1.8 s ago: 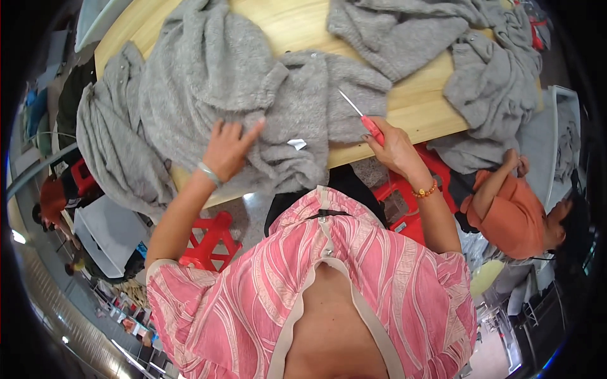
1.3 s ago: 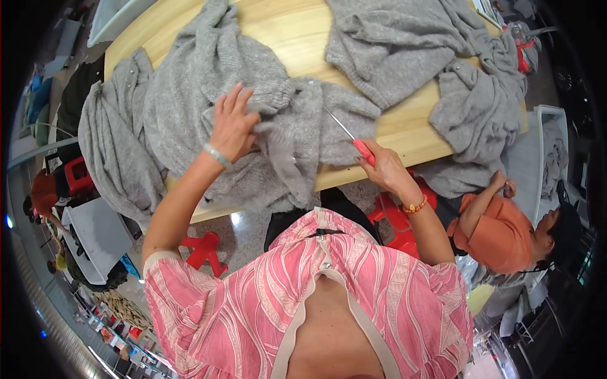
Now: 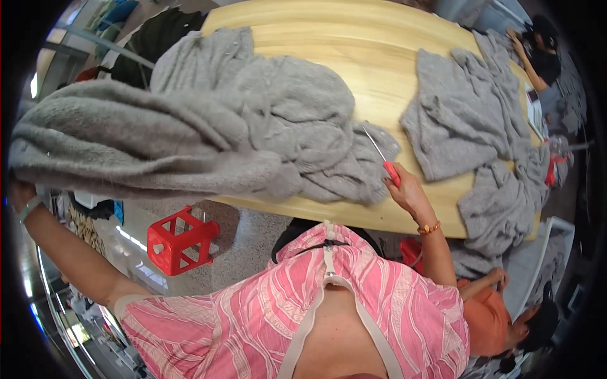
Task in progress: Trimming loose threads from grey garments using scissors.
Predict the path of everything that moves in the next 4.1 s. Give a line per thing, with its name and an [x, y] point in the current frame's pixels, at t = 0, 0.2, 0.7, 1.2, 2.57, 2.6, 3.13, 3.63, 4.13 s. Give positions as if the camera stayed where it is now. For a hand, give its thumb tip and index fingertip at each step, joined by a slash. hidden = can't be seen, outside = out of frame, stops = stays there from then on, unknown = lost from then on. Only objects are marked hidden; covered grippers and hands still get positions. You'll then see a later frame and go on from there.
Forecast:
red-handled scissors: [385, 163] [380, 154] [368, 145] [369, 142] [431, 168] [430, 169] [415, 167] [350, 129] [490, 123]
grey knit cardigan: [152, 137] [135, 152] [203, 97] [202, 103] [214, 94] stops
grey knit cardigan: [303, 109] [303, 109] [303, 109] [303, 109] [352, 110] [353, 110] [334, 117] [339, 134] [392, 135]
grey knit cardigan: [346, 175] [346, 175] [346, 175] [346, 175] [363, 175] [365, 176] [325, 124] stops
left hand: [33, 149]/[34, 138] [35, 112]/[40, 107] [195, 61]/[176, 55] [224, 84]/[208, 70] [355, 176]/[350, 145] [350, 180]/[346, 151] [225, 153]/[221, 146] [321, 224]/[327, 211] [373, 239]/[381, 229]
right hand: [386, 179]/[390, 166] [378, 170]/[382, 159] [367, 157]/[372, 148] [364, 154]/[370, 145] [423, 183]/[433, 168] [422, 185]/[431, 169] [409, 185]/[416, 169] [360, 150]/[360, 130] [479, 138]/[486, 128]

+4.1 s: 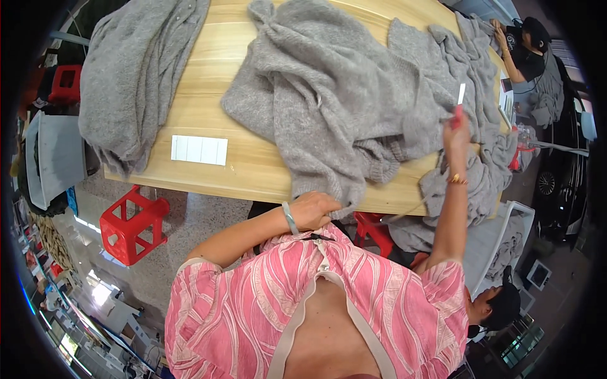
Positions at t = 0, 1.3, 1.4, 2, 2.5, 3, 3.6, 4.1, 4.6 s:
red-handled scissors: [459, 107] [427, 116] [400, 84] [379, 51] [463, 141] [382, 215] [374, 146] [378, 212] [376, 176]
grey knit cardigan: [346, 104] [355, 92] [346, 87] [335, 82] [391, 111] [373, 113] [371, 116] [370, 112] [373, 112]
left hand: [329, 221]/[337, 210] [351, 132]/[349, 111] [352, 156]/[350, 138] [307, 42]/[311, 39] [350, 160]/[355, 145] [359, 145]/[360, 141] [341, 172]/[335, 175] [331, 171]/[328, 169] [355, 119]/[355, 119]
right hand: [446, 120]/[454, 111] [409, 134]/[424, 120] [392, 105]/[404, 88] [371, 66]/[380, 58] [454, 156]/[462, 144] [382, 231]/[388, 215] [381, 166]/[382, 153] [381, 231]/[383, 213] [380, 195]/[382, 179]

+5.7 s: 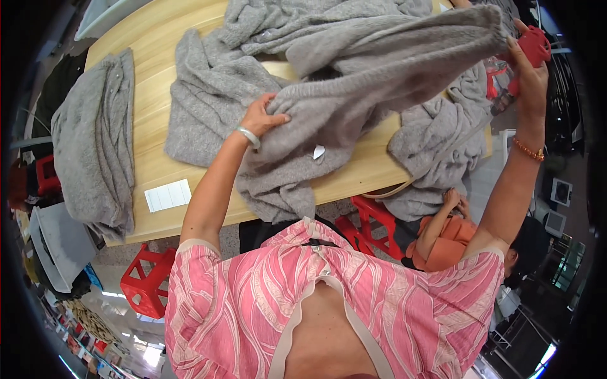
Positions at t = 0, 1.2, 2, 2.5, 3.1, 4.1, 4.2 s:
red-handled scissors: [534, 45] [382, 197] [372, 194] [331, 205] [335, 213] hidden hidden
grey knit cardigan: [365, 85] [355, 95] [335, 106] [336, 113] [333, 107] [404, 156] [420, 165]
left hand: [288, 117]/[281, 96] [349, 111]/[352, 110] [308, 142]/[312, 119] [298, 138]/[293, 140] [331, 145]/[334, 133] [455, 248]/[454, 245] [464, 247]/[463, 245]
right hand: [513, 39]/[512, 22] [387, 217]/[388, 200] [377, 213]/[379, 193] [338, 225]/[339, 208] [330, 233]/[342, 219] [397, 161]/[398, 141] [428, 153]/[430, 136]

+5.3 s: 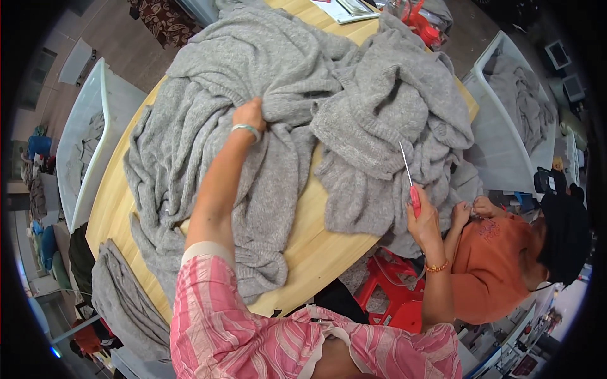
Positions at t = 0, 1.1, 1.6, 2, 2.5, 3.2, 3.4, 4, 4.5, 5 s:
red-handled scissors: [413, 187] [261, 240] [217, 248] [167, 229] [138, 216] [229, 238] [244, 258] [241, 327] [238, 307] [236, 283]
grey knit cardigan: [261, 76] [171, 229] [167, 233] [164, 227] [153, 253] [160, 286] [175, 271] [177, 271] [167, 247] [180, 214]
left hand: [258, 118]/[257, 106] [185, 298]/[156, 277] [167, 290]/[161, 280] [173, 281]/[171, 274] [169, 270]/[181, 263] [148, 305]/[147, 294] [160, 296]/[160, 288] [172, 285]/[174, 281] [168, 258]/[174, 252] [199, 240]/[186, 225]
right hand: [411, 204]/[416, 183] [271, 259]/[267, 239] [230, 265]/[221, 245] [183, 236]/[179, 227] [158, 235]/[149, 215] [254, 256]/[231, 238] [263, 271]/[249, 256] [256, 336]/[239, 321] [251, 318]/[237, 302] [247, 298]/[243, 280]

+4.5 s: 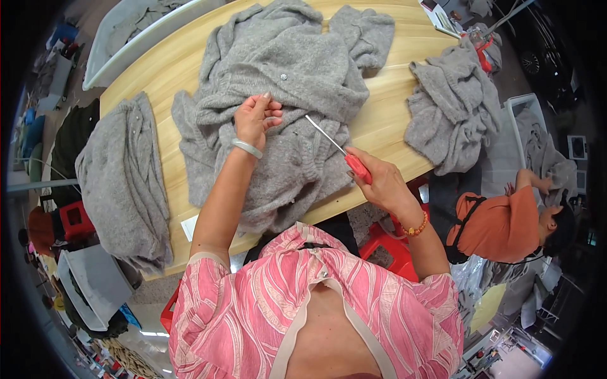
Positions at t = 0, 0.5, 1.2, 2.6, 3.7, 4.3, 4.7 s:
red-handled scissors: [347, 155] [347, 135] [306, 119] [312, 145] [369, 179] [382, 142] [384, 146]
grey knit cardigan: [289, 76] [291, 70] [288, 79] [299, 94] [337, 114] [326, 113] [325, 116]
left hand: [268, 93]/[270, 96] [282, 108]/[277, 89] [251, 99]/[240, 101] [224, 71]/[224, 70] [307, 144]/[304, 131] [328, 90]/[317, 92] [337, 87]/[311, 67]
right hand: [354, 173]/[351, 148] [355, 152]/[354, 135] [318, 134]/[315, 120] [323, 174]/[315, 143] [376, 197]/[376, 176] [386, 160]/[388, 145] [387, 164]/[390, 146]

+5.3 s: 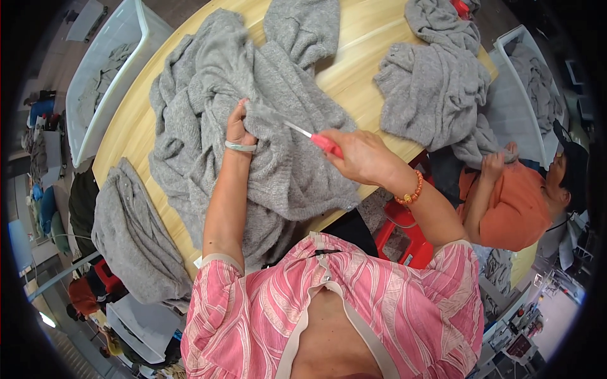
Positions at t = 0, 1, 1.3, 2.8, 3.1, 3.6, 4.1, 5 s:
red-handled scissors: [313, 137] hidden hidden [441, 111] [410, 104] [341, 121] [344, 131] [286, 209]
grey knit cardigan: [285, 128] [332, 110] [426, 45] [403, 52] stops
grey knit cardigan: hidden [269, 14] [269, 14] [244, 24] [187, 142] [193, 136] [196, 160] [208, 175]
left hand: [247, 105]/[251, 95] [356, 274]/[360, 285] [423, 194]/[433, 203] [182, 24]/[175, 13] [127, 208]/[122, 188] [219, 153]/[183, 124] [232, 237]/[228, 222] [229, 195]/[228, 190]
right hand: [328, 157]/[326, 140] [358, 167]/[346, 130] [504, 63]/[516, 35] [439, 125]/[443, 105] [409, 122]/[411, 98] [352, 143]/[344, 116] [353, 153]/[345, 126] [305, 227]/[290, 206]

